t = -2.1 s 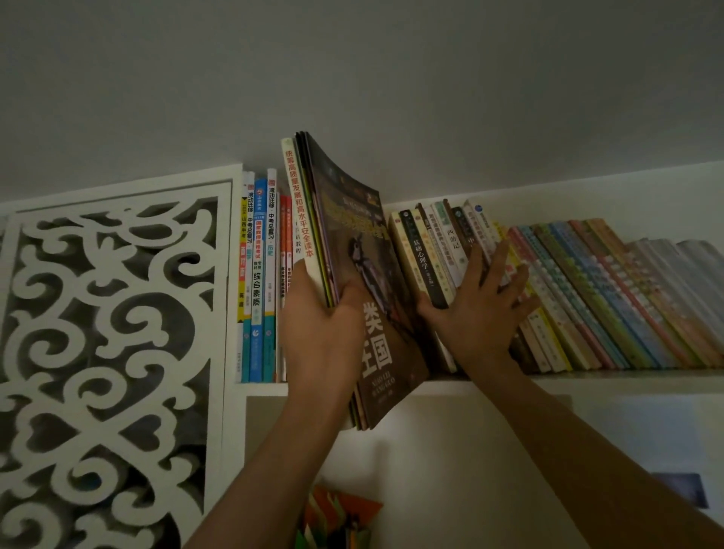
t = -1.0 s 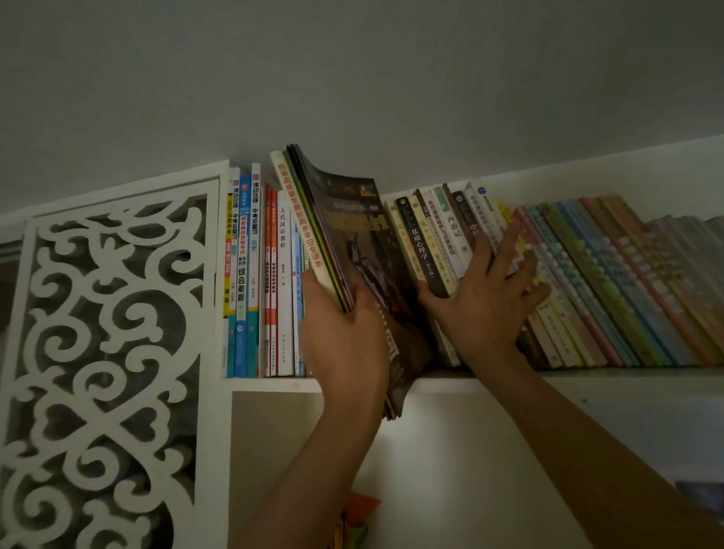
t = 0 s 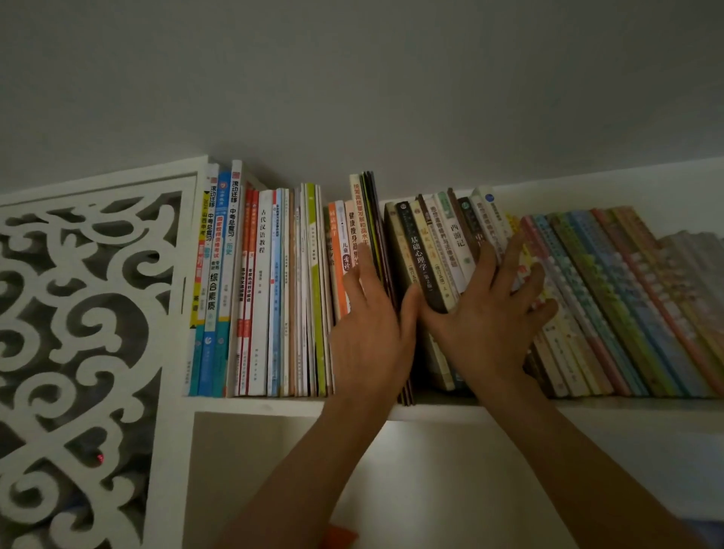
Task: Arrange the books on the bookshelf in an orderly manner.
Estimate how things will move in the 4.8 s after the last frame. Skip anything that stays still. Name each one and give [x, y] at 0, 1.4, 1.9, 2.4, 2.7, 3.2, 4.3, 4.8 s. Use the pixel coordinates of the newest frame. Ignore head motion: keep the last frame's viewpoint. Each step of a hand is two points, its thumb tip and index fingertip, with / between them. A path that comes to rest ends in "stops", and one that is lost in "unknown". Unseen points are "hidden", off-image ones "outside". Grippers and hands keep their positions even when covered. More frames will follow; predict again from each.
bundle of dark magazines with a cream-spined book: [377, 277] [370, 290] [365, 284] stops
thin beige book with brown spine: [447, 277] [447, 277] [447, 277] [447, 277] [447, 277] [426, 295] [329, 297] [279, 299]
white and green Journey to the West book with animal magazine: [463, 249] [463, 249] [454, 277] [451, 253] stops
group of black, cream and brown books: [432, 283] [423, 297] [407, 297] [410, 297] [410, 297] [410, 297] [420, 285] [421, 288]
left hand: [420, 279]/[366, 235] [423, 342]/[387, 258] [431, 362]/[396, 271] [450, 372]/[417, 272] [420, 324]/[397, 252] [398, 280]/[384, 239] [284, 272]/[277, 235] [260, 277]/[242, 228]
right hand: [410, 291]/[490, 242] [439, 347]/[481, 245] [433, 370]/[477, 257] [472, 378]/[475, 272] [445, 299]/[471, 212] [410, 221]/[394, 196] [410, 296]/[476, 243] [397, 307]/[468, 241]

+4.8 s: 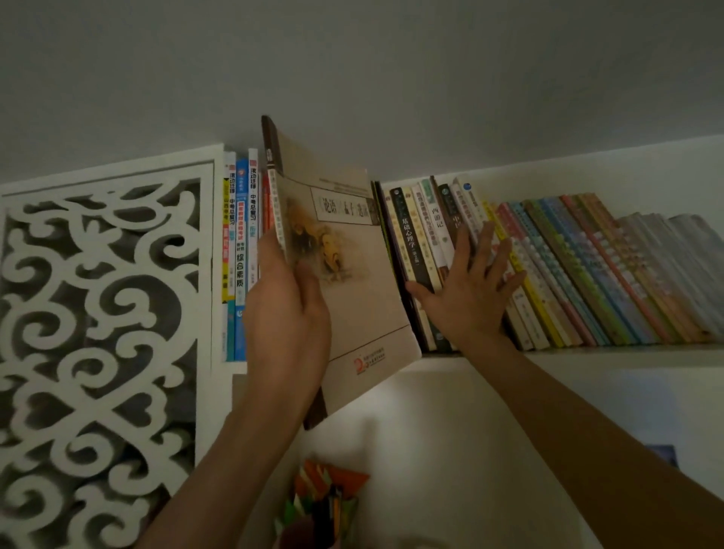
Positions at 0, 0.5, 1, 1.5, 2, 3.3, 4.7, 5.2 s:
thin beige book with brown spine: [334, 272] [346, 282] [367, 275] [381, 280] [397, 251] [405, 254] [402, 264] [401, 262]
group of black, cream and brown books: [427, 263] [426, 261] [434, 260] [440, 258] [444, 258] [442, 262] [450, 259] [449, 269]
left hand: [308, 256]/[287, 215] [317, 264]/[279, 207] [335, 260]/[310, 215] [348, 261]/[327, 220] [382, 234]/[361, 199] [421, 250]/[388, 211] [408, 254]/[392, 220] [450, 253]/[420, 229]
right hand: [405, 280]/[466, 221] [413, 276]/[463, 224] [418, 279]/[469, 222] [427, 277]/[477, 222] [424, 278]/[481, 224] [422, 272]/[476, 220] [423, 260]/[476, 206] [481, 206]/[487, 184]

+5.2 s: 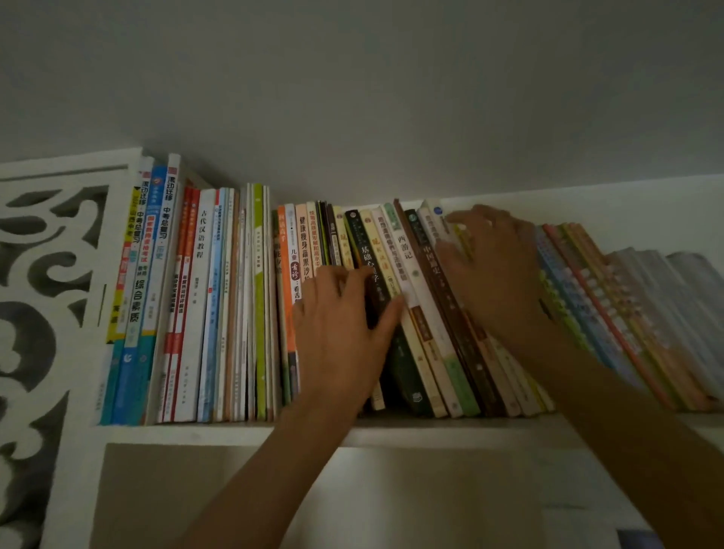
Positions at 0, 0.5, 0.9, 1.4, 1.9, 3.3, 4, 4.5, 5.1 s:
white and green Journey to the West book with animal magazine: [430, 306] [430, 306] [430, 306] [430, 306] [430, 306] [430, 306] [408, 310] [406, 301] [404, 288]
group of black, cream and brown books: [398, 308] [407, 304] [423, 311] [414, 312] [405, 315] [350, 293] stops
bunch of thin grey booklets: [681, 317] outside [718, 316] [674, 304] stops
left hand: [400, 288]/[367, 258] [457, 337]/[387, 251] [519, 385]/[435, 265] [487, 382]/[425, 264] [457, 405]/[380, 278] [372, 268]/[353, 233] [359, 248]/[300, 157] [388, 280]/[337, 191] [428, 277]/[396, 260]
right hand: [439, 233]/[448, 209] [580, 234]/[616, 213] [635, 340]/outside [617, 337]/[695, 280] [439, 395]/[485, 302] [386, 258]/[403, 187] [383, 215]/[370, 179] [391, 197]/[373, 169] [427, 273]/[439, 229]

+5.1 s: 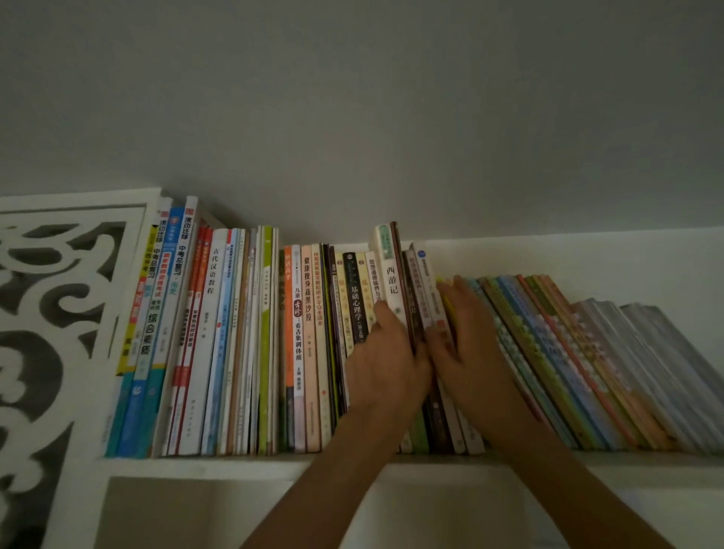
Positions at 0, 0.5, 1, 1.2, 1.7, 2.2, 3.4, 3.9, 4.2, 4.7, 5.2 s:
thin beige book with brown spine: [339, 340] [339, 340] hidden hidden hidden hidden hidden [399, 341] [396, 341] [387, 364] [387, 364]
white and green Journey to the West book with animal magazine: [402, 328] [395, 322] [332, 325] [273, 312] [268, 326] [267, 322] [355, 320] [344, 328] [344, 325] [354, 334] [350, 339]
group of black, cream and brown books: [364, 323] [364, 323] [364, 323] [370, 351] [373, 344] [379, 341] [435, 333] [432, 336] [430, 335] [425, 350] [417, 350]
left hand: [425, 320]/[395, 303] [422, 343]/[387, 308] [344, 342]/[322, 296] [279, 330]/[256, 285] [267, 344]/[244, 299] [264, 336]/[241, 299] [356, 331]/[339, 303] [355, 346]/[328, 308] [365, 345]/[329, 295] [374, 347]/[356, 295] [371, 350]/[354, 300]
right hand: [424, 318]/[435, 277] [416, 344]/[427, 301] [400, 336]/[411, 296] [357, 346]/[397, 294] [348, 346]/[400, 287] [356, 349]/[408, 296] [398, 330]/[452, 294] [401, 334]/[454, 295] [396, 333]/[452, 294] [400, 348]/[438, 285] [394, 359]/[426, 286]

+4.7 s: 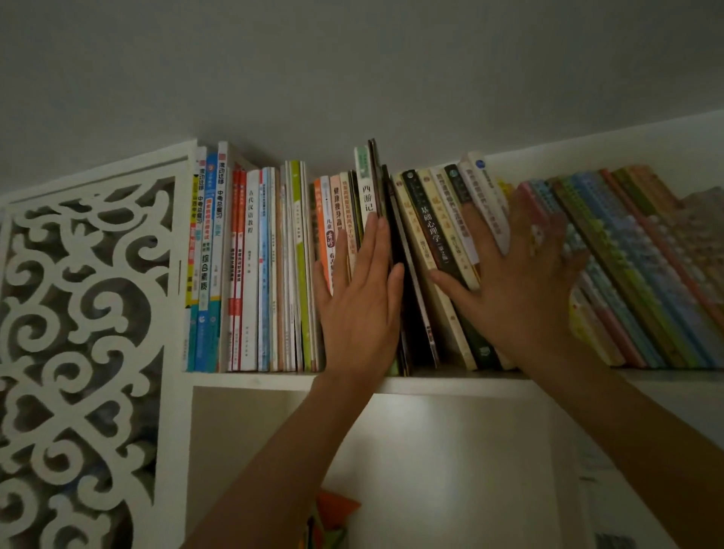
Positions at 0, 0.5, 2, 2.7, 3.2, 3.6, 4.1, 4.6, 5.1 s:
cream textbook with red title and blue logo: [501, 215] [501, 215] [453, 259] [468, 256] [472, 220] [446, 208] [216, 133] [136, 264] [132, 268]
group of black, cream and brown books: [455, 266] [449, 268] [420, 263] [420, 263] [420, 263] [420, 263] [420, 263] [422, 255] [428, 261]
left hand: [399, 266]/[379, 216] [402, 273]/[381, 224] [443, 341]/[418, 241] [482, 335]/[441, 238] [527, 226]/[500, 201] [503, 231]/[478, 196] [380, 196]/[358, 144] [250, 277]/[236, 252] [252, 279]/[233, 253]
right hand: [430, 268]/[475, 198] [428, 281]/[460, 201] [434, 299]/[465, 238] [472, 325]/[461, 259] [497, 311]/[479, 256] [490, 318]/[469, 279] [361, 329]/[351, 249] [378, 276]/[466, 221] [395, 277]/[471, 222]

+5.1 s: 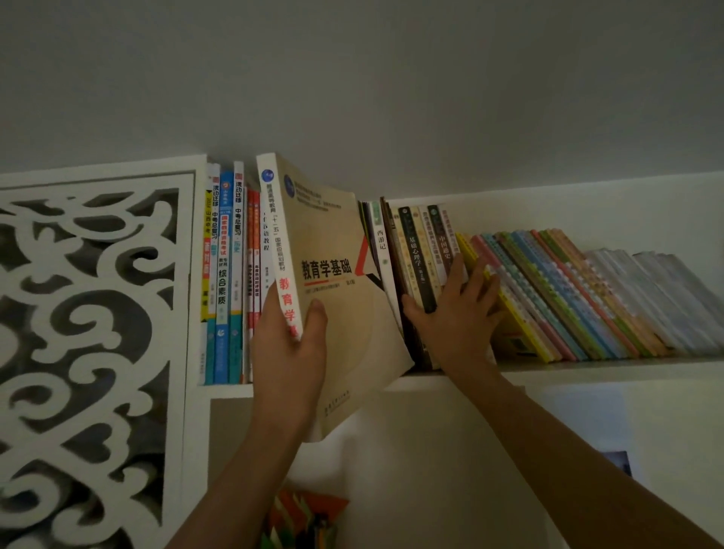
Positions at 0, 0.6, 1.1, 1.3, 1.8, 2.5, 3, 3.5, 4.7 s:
cream textbook with red title and blue logo: [330, 294] [386, 280] [418, 281] [409, 277] [416, 278] [409, 277] [412, 280] [414, 282] [406, 282]
group of black, cream and brown books: [428, 281] [459, 270] [469, 265] [466, 266] [471, 266] [478, 267] [467, 272] [465, 281] [448, 288]
left hand: [319, 297]/[305, 274] [379, 280]/[369, 255] [417, 283]/[379, 227] [418, 279]/[380, 230] [447, 272]/[387, 224] [438, 271]/[391, 233] [423, 277]/[405, 237] [454, 316]/[426, 258] [463, 318]/[429, 250]
right hand: [402, 294]/[462, 252] [428, 285]/[491, 252] [444, 274]/[505, 241] [443, 273]/[507, 242] [448, 270]/[511, 241] [450, 270]/[513, 240] [437, 275]/[503, 240] [464, 359]/[487, 265] [477, 360]/[471, 280]

